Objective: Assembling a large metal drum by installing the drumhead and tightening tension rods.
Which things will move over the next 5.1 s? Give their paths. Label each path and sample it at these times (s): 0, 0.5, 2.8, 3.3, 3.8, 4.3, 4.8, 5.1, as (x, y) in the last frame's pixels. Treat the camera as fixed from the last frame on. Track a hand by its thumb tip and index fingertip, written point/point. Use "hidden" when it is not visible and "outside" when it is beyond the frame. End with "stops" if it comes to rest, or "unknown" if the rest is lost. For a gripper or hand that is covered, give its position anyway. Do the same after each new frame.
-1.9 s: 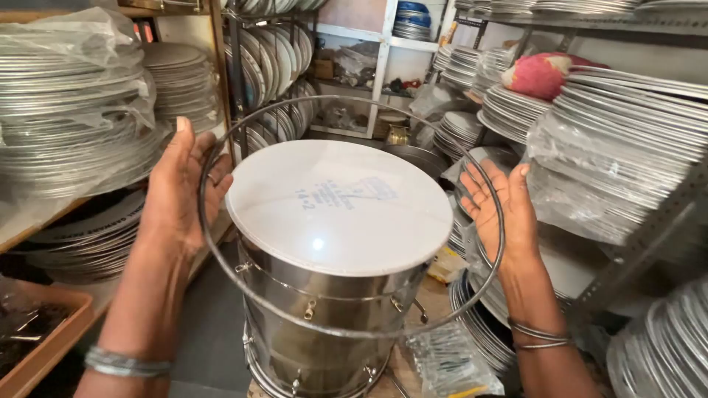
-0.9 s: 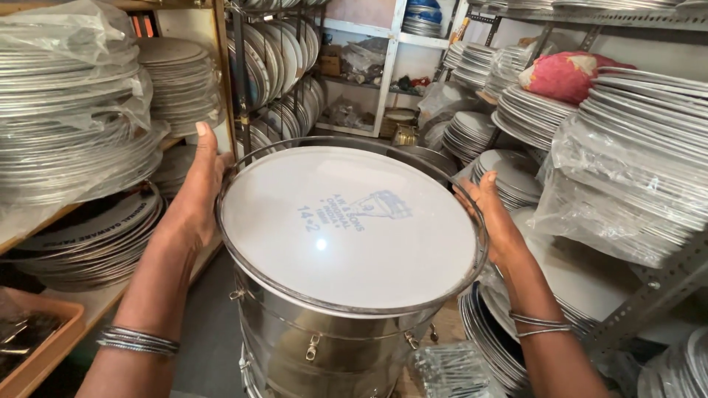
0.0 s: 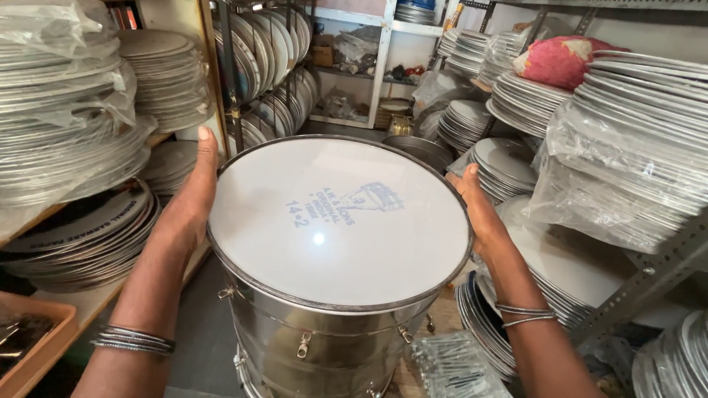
thin metal drum hoop: (340, 223) (342, 222) (327, 214) stops
hooked metal tension rod: hidden hidden hidden hidden (463, 366) outside outside (350, 365)
left hand: (203, 131)/(214, 149) (249, 186)/(221, 160) unknown
right hand: (475, 165)/(447, 179) (438, 185)/(445, 177) (452, 376)/(444, 374) (469, 346)/(471, 345) (478, 353)/(472, 348) outside outside outside/(354, 395)

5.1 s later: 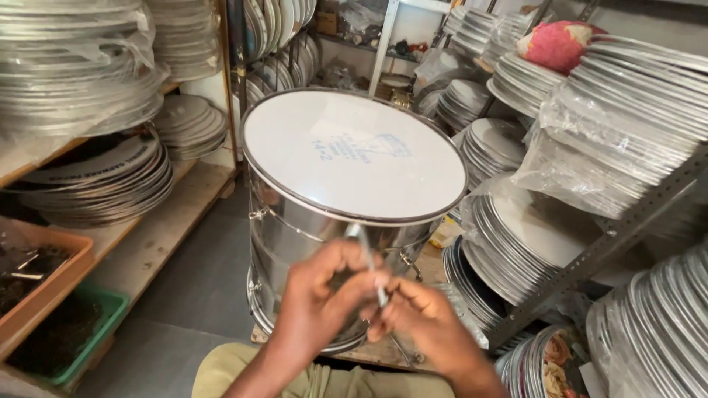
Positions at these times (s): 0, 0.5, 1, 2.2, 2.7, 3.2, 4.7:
hooked metal tension rod: (371, 265) (530, 246) (460, 256) hidden hidden (308, 348) (388, 222)
left hand: (377, 276)/(376, 272) (300, 272)/(253, 239) (325, 297)/(262, 264) unknown
right hand: (382, 311)/(368, 296) (478, 257)/(470, 251) (431, 270)/(425, 274) unknown

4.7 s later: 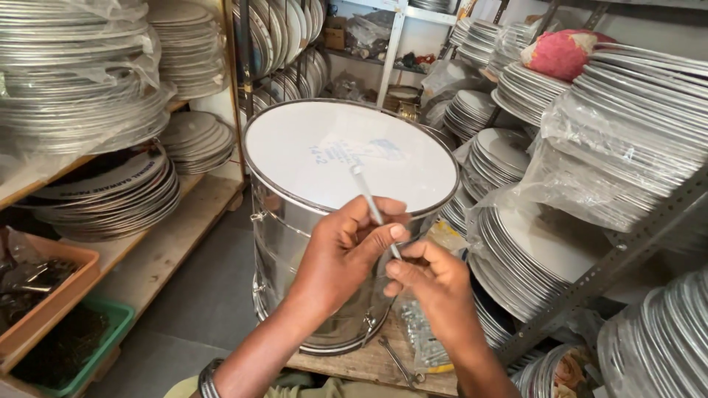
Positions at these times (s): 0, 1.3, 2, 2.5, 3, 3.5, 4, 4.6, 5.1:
hooked metal tension rod: (376, 212) (357, 194) (364, 185) (340, 167) (372, 229) (332, 234) (328, 236) (316, 240) (303, 244)
left hand: (401, 223)/(397, 217) (379, 203)/(361, 210) (381, 206)/(371, 204) (367, 182)/(360, 188) (365, 268)/(365, 261) (291, 257)/(290, 242) (312, 269)/(309, 249) (310, 225)/(315, 192) (328, 219)/(330, 202)
right hand: (395, 264)/(394, 253) (366, 252)/(382, 243) (380, 249)/(385, 248) (362, 255)/(378, 249) (376, 237)/(367, 230) (340, 227)/(340, 221) (330, 231)/(332, 223) (328, 231)/(331, 232) (337, 341)/(339, 348)

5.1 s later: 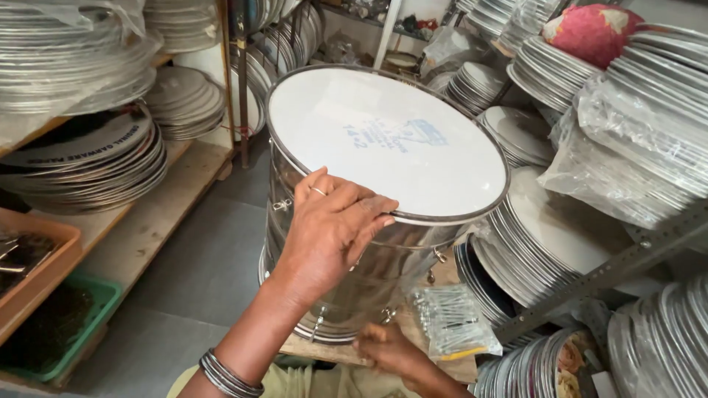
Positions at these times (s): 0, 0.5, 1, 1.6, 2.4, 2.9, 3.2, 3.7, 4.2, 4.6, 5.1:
hooked metal tension rod: (358, 250) (369, 252) (377, 250) (375, 253) (373, 249) (374, 246) stops
small metal nut: hidden (352, 302) (356, 279) (346, 269) (351, 270) (345, 272) (341, 276) (341, 278) (348, 269) stops
right hand: (359, 336)/(361, 342) (361, 300)/(355, 301) (366, 286)/(359, 281) (351, 278)/(346, 275) (360, 271)/(343, 276) (353, 277)/(342, 275) (346, 283)/(341, 277) (350, 287)/(341, 277) (355, 276)/(350, 276) (357, 274)/(349, 276) (357, 271)/(341, 281)

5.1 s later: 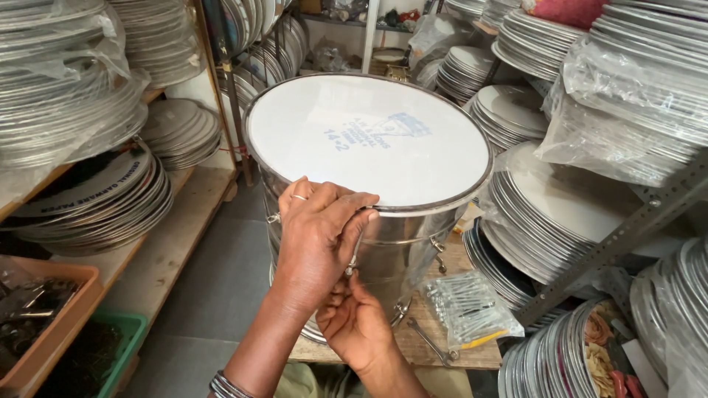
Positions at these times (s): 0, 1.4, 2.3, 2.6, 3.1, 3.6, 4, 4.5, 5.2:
left hand: (376, 216)/(376, 200) (373, 212)/(374, 199) (372, 214)/(373, 200) (371, 214)/(373, 201) (371, 214)/(372, 200) (369, 214)/(370, 199) (368, 217)/(370, 202) (357, 217)/(327, 165) (372, 317)/(361, 290)
right hand: (358, 273)/(343, 284) (356, 271)/(344, 281) (357, 273)/(346, 282) (356, 272)/(344, 282) (356, 274)/(344, 288) (356, 276)/(349, 284) (387, 271)/(364, 287) (368, 227)/(353, 202) (379, 222)/(358, 205)

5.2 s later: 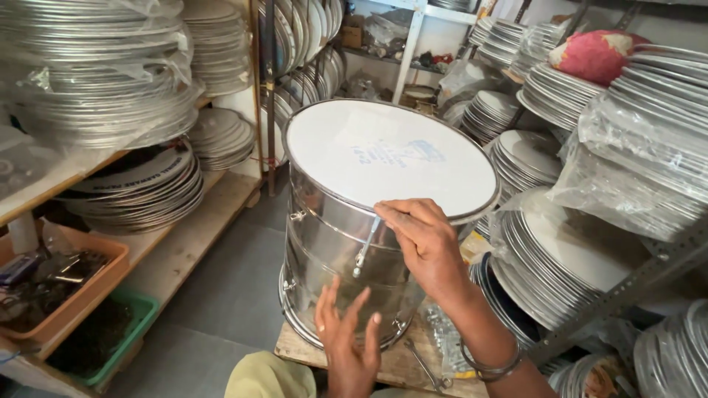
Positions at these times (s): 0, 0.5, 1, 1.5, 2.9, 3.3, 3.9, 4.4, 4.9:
left hand: (374, 318)/(367, 291) (371, 303)/(355, 278) (370, 299)/(352, 275) (367, 298)/(357, 286) (366, 271)/(342, 260) (359, 271)/(349, 272) (361, 268)/(351, 266) stops

